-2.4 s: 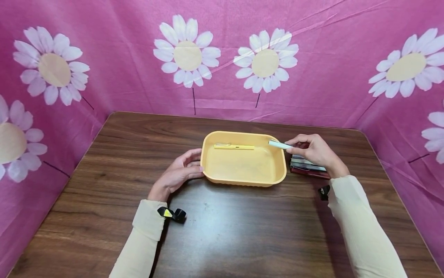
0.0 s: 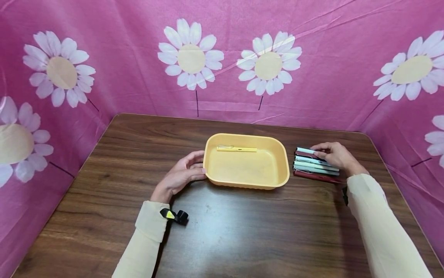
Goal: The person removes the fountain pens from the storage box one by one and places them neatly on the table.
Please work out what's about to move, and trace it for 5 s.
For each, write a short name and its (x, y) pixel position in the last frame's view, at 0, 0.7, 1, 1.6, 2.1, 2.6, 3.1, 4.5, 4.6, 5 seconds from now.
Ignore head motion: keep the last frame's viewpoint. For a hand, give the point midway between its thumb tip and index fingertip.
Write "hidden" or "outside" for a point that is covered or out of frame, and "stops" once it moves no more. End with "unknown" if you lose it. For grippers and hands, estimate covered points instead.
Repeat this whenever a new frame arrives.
right hand: (320, 151) (321, 149) (317, 148) (305, 150) (299, 147) (282, 149) (266, 150) (240, 150) (239, 150) (238, 153)

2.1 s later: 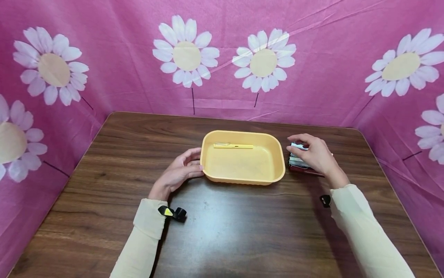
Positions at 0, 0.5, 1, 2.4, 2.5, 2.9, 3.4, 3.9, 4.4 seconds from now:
right hand: (294, 143) (278, 146) (262, 146) (236, 147) (235, 147) (234, 150) (236, 154) stops

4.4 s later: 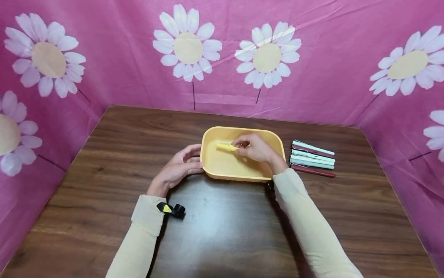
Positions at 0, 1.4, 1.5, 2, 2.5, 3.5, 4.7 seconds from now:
yellow fountain pen: (235, 148) (248, 146) (251, 145) (265, 141) (276, 140) (288, 145) (302, 144)
right hand: (239, 150) (253, 146) (255, 145) (271, 141) (282, 140) (295, 145) (308, 144)

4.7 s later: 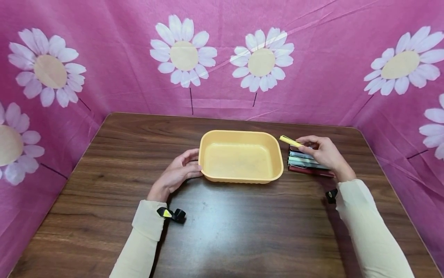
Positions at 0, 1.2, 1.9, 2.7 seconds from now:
yellow fountain pen: (298, 145) (308, 142) (308, 144) (308, 146)
right hand: (304, 145) (315, 141) stops

